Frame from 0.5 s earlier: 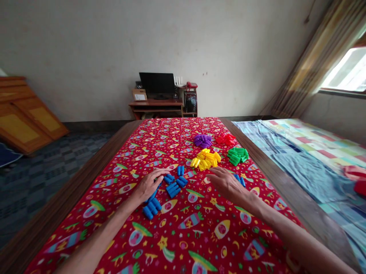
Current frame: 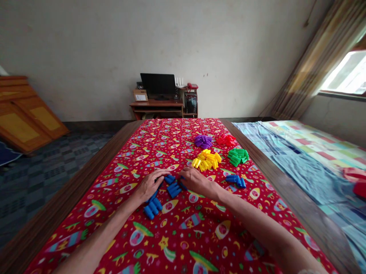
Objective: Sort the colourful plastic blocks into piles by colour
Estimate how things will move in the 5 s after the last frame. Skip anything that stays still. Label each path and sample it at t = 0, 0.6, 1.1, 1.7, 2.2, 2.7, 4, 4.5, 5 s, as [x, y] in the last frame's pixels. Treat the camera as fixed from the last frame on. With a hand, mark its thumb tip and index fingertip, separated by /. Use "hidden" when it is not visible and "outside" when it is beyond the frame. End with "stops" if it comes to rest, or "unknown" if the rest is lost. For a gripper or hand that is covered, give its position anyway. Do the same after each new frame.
blue plastic block: [182, 184] [182, 184] [190, 183] [211, 182] [223, 181] stops
blue plastic block: [174, 190] [174, 190] [174, 190] [174, 190] [190, 188] [231, 188] stops
blue plastic block: [170, 179] [170, 179] [170, 179] [170, 179] [170, 179] [170, 179] [235, 178] hidden hidden
blue plastic block: hidden hidden [158, 184] [158, 184] [158, 184] [158, 184] [158, 184] [158, 184] [168, 187]
left hand: [165, 176]/[171, 176] [165, 177]/[170, 176] [164, 175]/[170, 173] [156, 169]/[166, 166] [158, 170]/[167, 171] [160, 170]/[168, 172] [160, 169]/[165, 169] [154, 166]/[160, 164] [146, 163]/[152, 163]
right hand: [182, 180]/[179, 180] [222, 184]/[219, 184] [194, 193]/[187, 191] [200, 187]/[198, 188] [188, 199]/[185, 195] [229, 193]/[225, 183] [233, 180]/[229, 175] [179, 196]/[179, 195] [170, 189]/[167, 188]

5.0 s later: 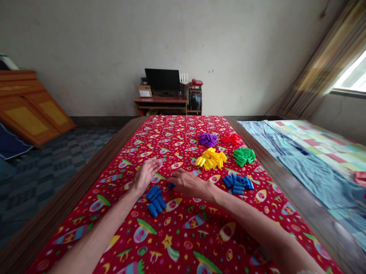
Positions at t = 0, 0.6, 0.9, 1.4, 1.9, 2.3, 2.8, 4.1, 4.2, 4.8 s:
blue plastic block: [172, 185] [238, 165] [240, 177] [240, 177] [240, 177] hidden hidden hidden hidden hidden
blue plastic block: [154, 194] [154, 194] [154, 194] [154, 193] [178, 180] [220, 179] hidden hidden hidden hidden
right hand: [174, 187]/[171, 186] [238, 169]/[233, 165] [237, 172]/[238, 177] [158, 203]/[158, 199] [175, 183]/[177, 185] [218, 179]/[219, 182] [215, 177]/[217, 184] [214, 196]/[207, 194] [213, 187]/[207, 187] [267, 148]/[261, 154]

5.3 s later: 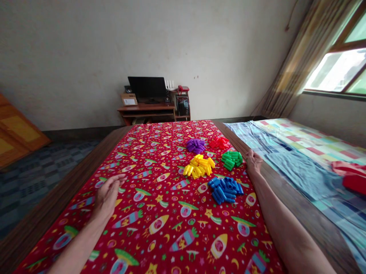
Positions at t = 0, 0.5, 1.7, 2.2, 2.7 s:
pile of yellow blocks: [199, 167] [199, 167] [192, 171] [185, 177] [185, 177]
pile of green blocks: [232, 160] [232, 160] [207, 167] [205, 178] [205, 178]
right hand: [250, 150]/[245, 155] [251, 149]/[245, 155] [212, 153]/[202, 153] [229, 130]/[222, 135] [231, 128]/[227, 132]

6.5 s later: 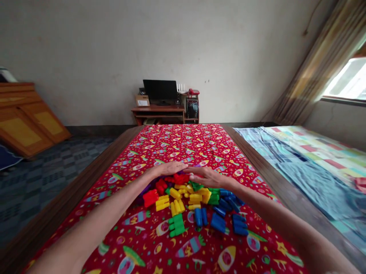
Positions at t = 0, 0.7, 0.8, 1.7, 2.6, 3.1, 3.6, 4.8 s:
pile of yellow blocks: [183, 198] [170, 201] [167, 199] hidden hidden hidden hidden hidden
pile of red blocks: [166, 186] [150, 195] [149, 193] hidden hidden hidden hidden hidden
pile of mixed-colour blocks: [192, 199] [173, 198] [171, 195] [160, 191] [155, 195] [147, 206] [150, 203] [147, 200]
left hand: [187, 165]/[188, 173] [218, 240]/[221, 228] [204, 225]/[206, 216] [140, 224]/[140, 197] [124, 172]/[129, 166] [141, 180]/[144, 176] [141, 185]/[143, 183] [120, 202]/[130, 195]

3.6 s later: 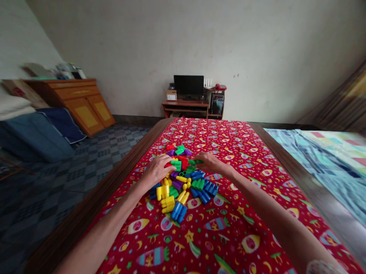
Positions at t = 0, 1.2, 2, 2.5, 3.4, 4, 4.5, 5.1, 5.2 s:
pile of mixed-colour blocks: [181, 181] [180, 178] [176, 181] [174, 184] [176, 190] [176, 187] [179, 183] [194, 193] [192, 195]
left hand: [176, 165]/[176, 164] [162, 174]/[167, 171] [159, 155]/[165, 154] [186, 147]/[186, 148] [167, 231]/[168, 198] [157, 162]/[158, 153] [164, 155]/[171, 152] [198, 164]/[207, 163] [183, 166]/[191, 159]
right hand: [194, 166]/[192, 163] [166, 188]/[160, 184] [199, 168]/[194, 163] [211, 158]/[205, 161] [202, 216]/[191, 179] [194, 199]/[188, 173] [211, 181]/[207, 168] [228, 165]/[221, 164] [229, 165]/[222, 164]

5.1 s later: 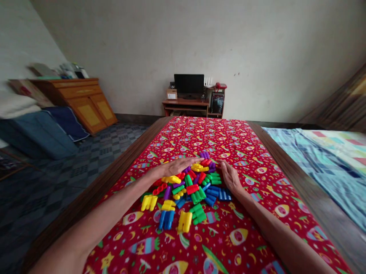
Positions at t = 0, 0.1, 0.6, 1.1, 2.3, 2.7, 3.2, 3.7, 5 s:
pile of mixed-colour blocks: [188, 189] [185, 190] [191, 191] [206, 188] [208, 176] [210, 176] [218, 180] [209, 168] [208, 161]
left hand: [191, 161]/[201, 160] [176, 163]/[185, 157] [169, 224]/[168, 177] [214, 192]/[211, 160] [178, 158]/[180, 153] [201, 143]/[204, 143] [230, 190]/[237, 178] [225, 187]/[233, 184] [196, 151]/[195, 144]
right hand: [221, 162]/[216, 162] [222, 162]/[216, 162] [224, 162]/[216, 163] [240, 155]/[229, 155] [228, 158]/[221, 155] [237, 154]/[227, 153] [240, 153]/[228, 153] [245, 153]/[233, 153] [225, 143]/[221, 146]

